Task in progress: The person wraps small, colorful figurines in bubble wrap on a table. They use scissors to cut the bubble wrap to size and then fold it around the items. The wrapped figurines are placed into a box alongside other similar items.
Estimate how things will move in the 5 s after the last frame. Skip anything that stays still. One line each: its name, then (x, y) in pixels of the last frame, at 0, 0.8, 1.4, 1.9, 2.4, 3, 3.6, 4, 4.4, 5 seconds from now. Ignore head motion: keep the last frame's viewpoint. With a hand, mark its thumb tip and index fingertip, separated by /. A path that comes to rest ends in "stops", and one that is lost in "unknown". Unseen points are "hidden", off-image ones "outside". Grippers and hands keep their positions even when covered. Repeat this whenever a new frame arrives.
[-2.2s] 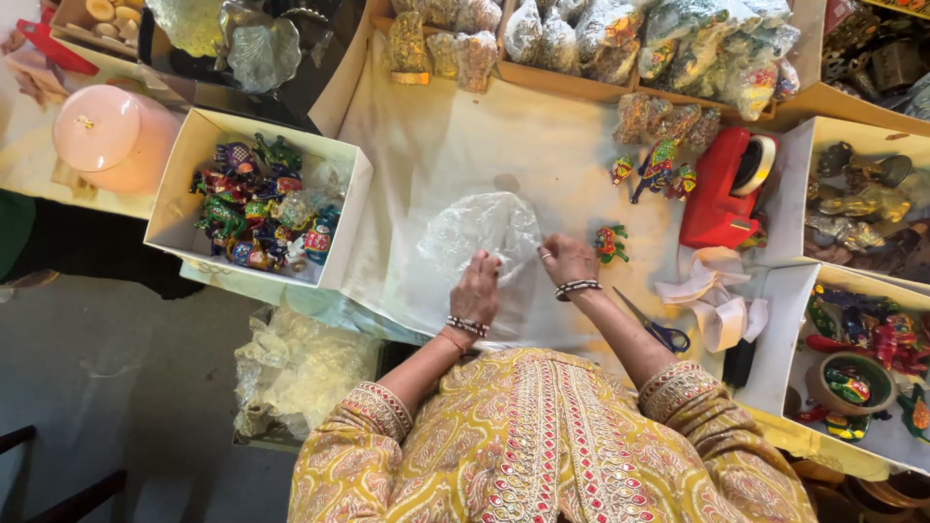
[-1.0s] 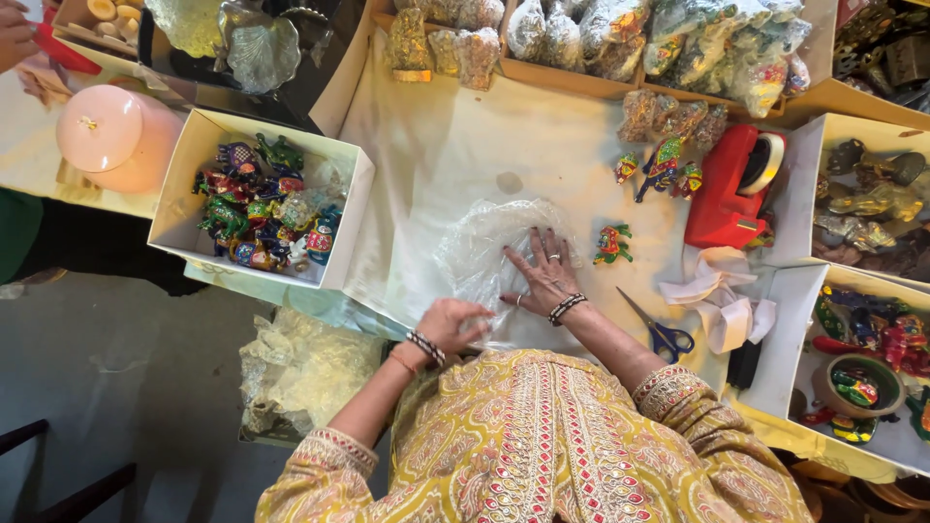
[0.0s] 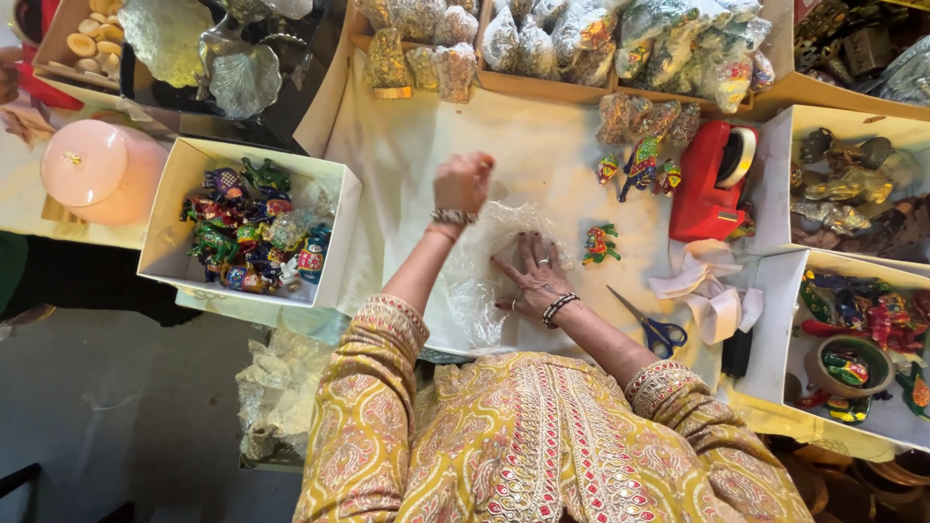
clear bubble wrap sheet: (491, 269) (488, 267) (504, 257) (509, 240) (511, 251) (503, 245) (501, 247) (500, 249) (499, 251) (506, 255)
blue painted camel figurine: (641, 164) (641, 164) (641, 164) (641, 164) (641, 164) (639, 169) (621, 186) (502, 244) (502, 258) (504, 262)
left hand: (492, 167)/(491, 165) (484, 239)/(487, 201) (505, 290)/(502, 242) (531, 282)/(510, 236) (504, 289)/(500, 250) (503, 302)/(503, 263) (514, 300)/(510, 254) (534, 304)/(537, 286) (504, 319)/(517, 308) (479, 305)/(479, 301)
right hand: (496, 304)/(493, 257) (496, 306)/(493, 258) (590, 263)/(584, 242) (534, 257)/(529, 240) (530, 299)/(534, 261) (638, 173)/(659, 153) (636, 196)/(645, 185) (525, 269)/(505, 251) (525, 292)/(512, 280) (527, 341)/(526, 312)

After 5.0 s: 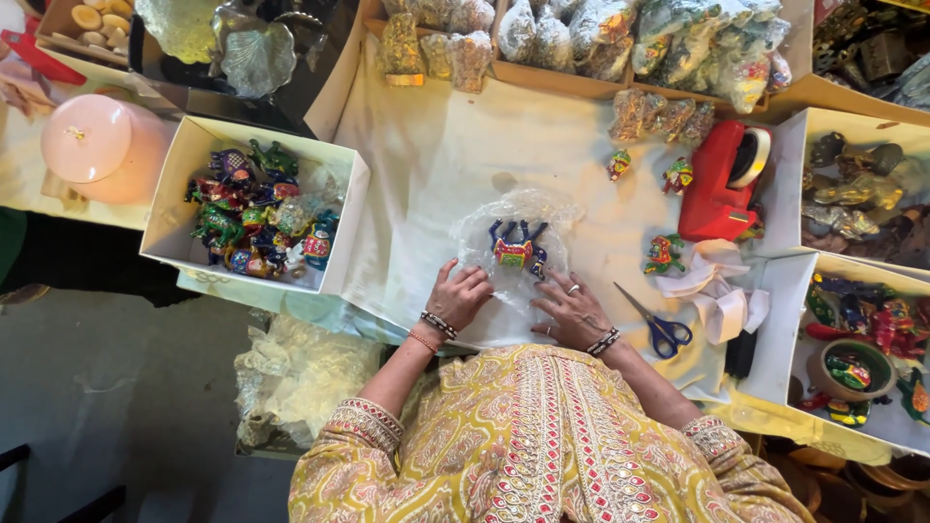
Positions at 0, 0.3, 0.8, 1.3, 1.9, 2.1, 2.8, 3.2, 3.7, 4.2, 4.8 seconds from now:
clear bubble wrap sheet: (516, 244) (517, 242) (521, 221) (519, 222) (523, 234) (520, 231) (518, 228) (517, 224) (517, 227) (527, 235) (518, 225)
left hand: (488, 294)/(487, 291) (516, 295)/(510, 290) (517, 241)/(509, 240) (522, 264)/(527, 248) (520, 265)/(528, 246) (518, 264)/(527, 246) (520, 264)/(524, 246) (521, 265)/(522, 247) (523, 270)/(511, 212) (523, 263)/(525, 247) (521, 262)/(520, 247)
right hand: (535, 332)/(535, 302) (542, 318)/(548, 287) (529, 254)/(533, 250) (534, 249)/(534, 244) (570, 307)/(582, 282) (560, 261)/(558, 259) (541, 279)/(547, 251) (535, 240)/(540, 233) (546, 239)/(549, 231) (591, 291)/(591, 288) (539, 237)/(536, 230)

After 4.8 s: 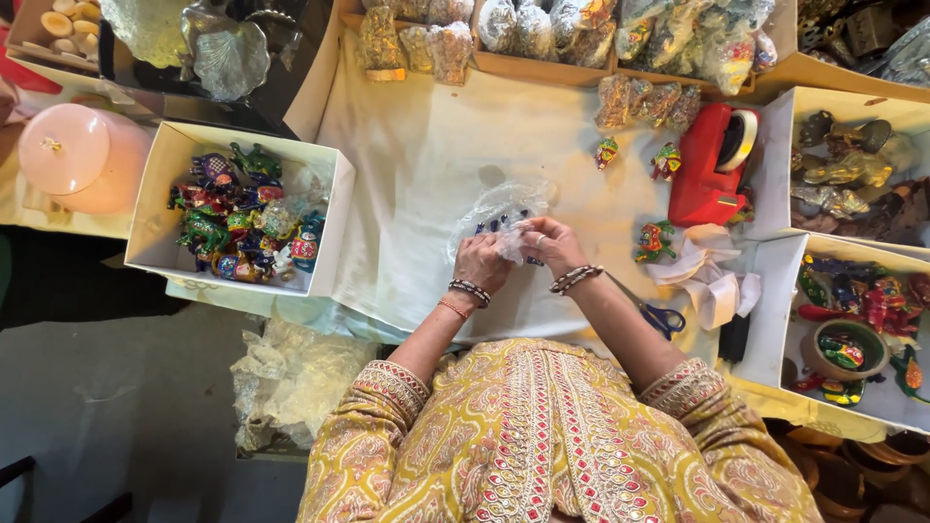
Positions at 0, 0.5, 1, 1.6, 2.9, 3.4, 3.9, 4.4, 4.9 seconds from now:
clear bubble wrap sheet: (507, 221) (517, 224) (539, 219) (531, 233) (519, 253) (553, 247) (551, 248) (557, 240) (539, 232)
blue painted camel figurine: (503, 234) (507, 236) (516, 239) (518, 258) (528, 275) (530, 268) (535, 270) (535, 258) (527, 246)
left hand: (511, 258)/(510, 243) (504, 267)/(512, 240) (507, 252)/(509, 230) (505, 262)/(512, 247) (520, 288)/(527, 264) (519, 280)/(527, 259) (522, 282)/(541, 256) (540, 267)/(532, 259) (522, 249)/(523, 251)
right hand: (528, 232)/(525, 225) (570, 230)/(568, 225) (611, 231)/(609, 224) (537, 260)/(539, 242) (541, 253)/(542, 239) (567, 258)/(577, 250) (564, 257)/(570, 252) (578, 257)/(584, 254) (549, 282)/(549, 269)

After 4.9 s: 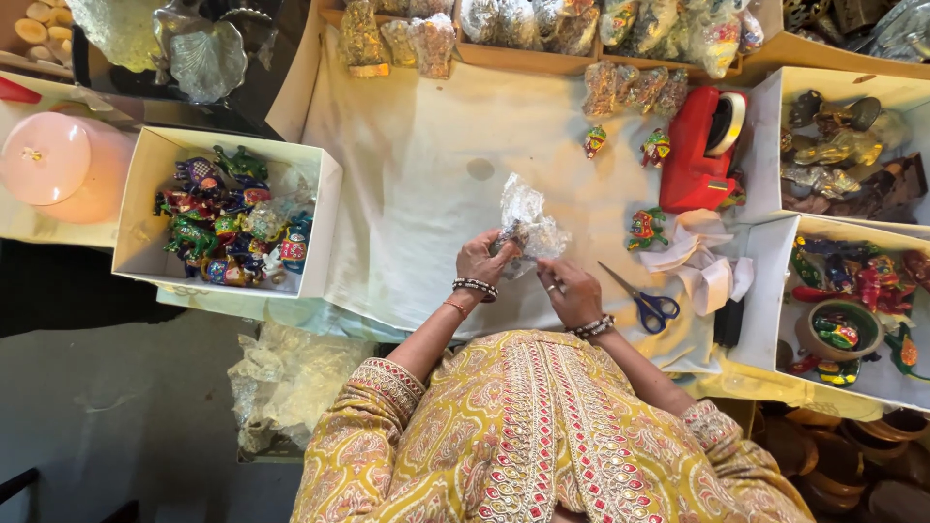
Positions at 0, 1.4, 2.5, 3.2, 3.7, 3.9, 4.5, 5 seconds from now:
clear bubble wrap sheet: (529, 225) (515, 261) (514, 249) (523, 249) (519, 259) (517, 258) (536, 234) (529, 233)
blue painted camel figurine: (517, 240) (515, 264) (514, 252) (519, 252) (519, 260) (517, 259) (535, 236) (528, 233)
left hand: (513, 243)/(514, 245) (523, 270)/(521, 246) (490, 242)/(501, 241) (512, 258)/(515, 245) (521, 268)/(523, 254) (520, 269)/(523, 256) (494, 233)/(479, 209) (507, 249)/(501, 219)
right hand: (541, 275)/(540, 262) (536, 264)/(529, 250) (537, 246)/(526, 252) (552, 241)/(548, 240) (544, 262)/(538, 253) (535, 267)/(532, 259) (555, 236)/(549, 232) (554, 233)/(548, 232)

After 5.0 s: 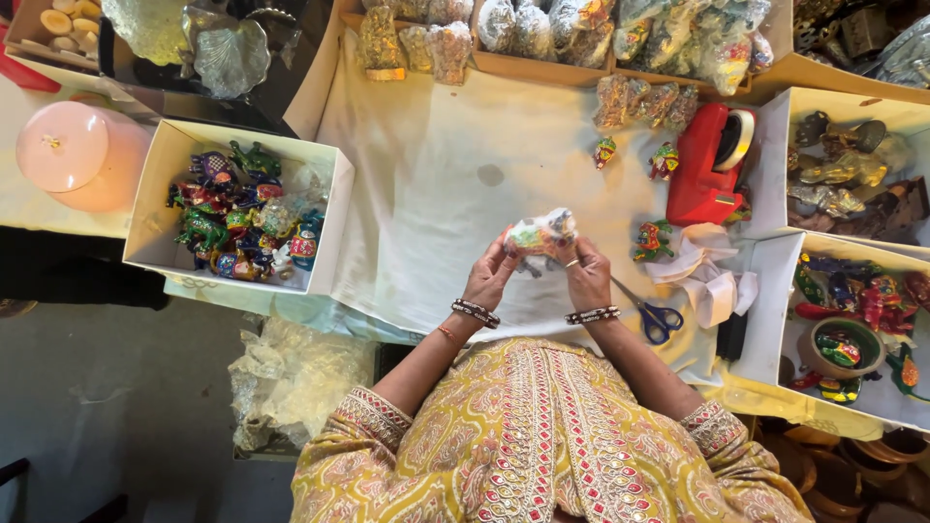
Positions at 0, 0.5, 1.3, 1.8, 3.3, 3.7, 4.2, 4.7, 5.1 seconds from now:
clear bubble wrap sheet: (538, 240) (536, 248) (559, 240) (550, 246) (534, 252) (529, 249) (525, 254) (528, 250) (534, 261)
blue painted camel figurine: (536, 240) (534, 250) (557, 240) (550, 246) (533, 254) (528, 252) (523, 254) (526, 253) (531, 260)
left hand: (516, 254)/(510, 225) (521, 266)/(522, 248) (529, 287)/(521, 254) (515, 269)/(517, 262) (523, 263)/(522, 256) (526, 270)/(527, 260) (526, 270)/(527, 264) (523, 269)/(528, 252) (525, 264)/(526, 260)
right hand: (563, 241)/(556, 239) (559, 250)/(544, 246) (588, 231)/(569, 229) (577, 247)/(562, 232) (549, 297)/(533, 272) (537, 273)/(538, 269) (537, 268)/(532, 253) (536, 273)/(528, 264) (554, 266)/(551, 254)

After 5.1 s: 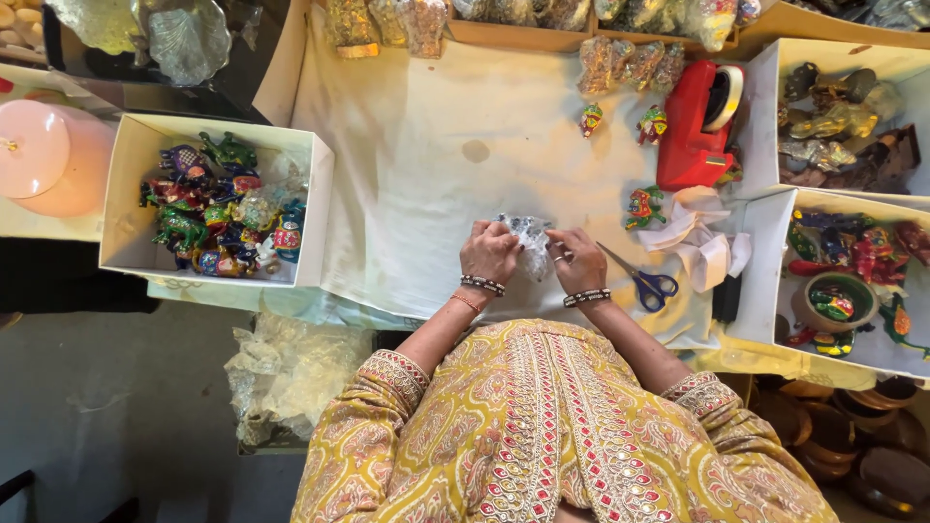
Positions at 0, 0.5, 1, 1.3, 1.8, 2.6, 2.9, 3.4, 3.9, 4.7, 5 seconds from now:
clear bubble wrap sheet: (527, 243) (519, 224) (521, 226) (520, 221) stops
blue painted camel figurine: (525, 241) (518, 227) (516, 223) stops
left hand: (519, 246)/(519, 242) (520, 243)/(514, 242) (516, 235)/(514, 233) (516, 228)/(512, 228) (515, 229)/(510, 228) (519, 233)/(517, 232) (517, 245)/(494, 219) (520, 233)/(515, 233) (529, 242)/(524, 232) stops
right hand: (548, 246)/(545, 234) (533, 242)/(520, 234) (550, 244)/(547, 236) (597, 263)/(594, 257) (625, 248)/(623, 236) (533, 233)/(515, 221) (548, 236)/(524, 230) (543, 237)/(525, 229) (536, 237)/(526, 229) (545, 242)/(528, 230) (539, 249)/(527, 226)

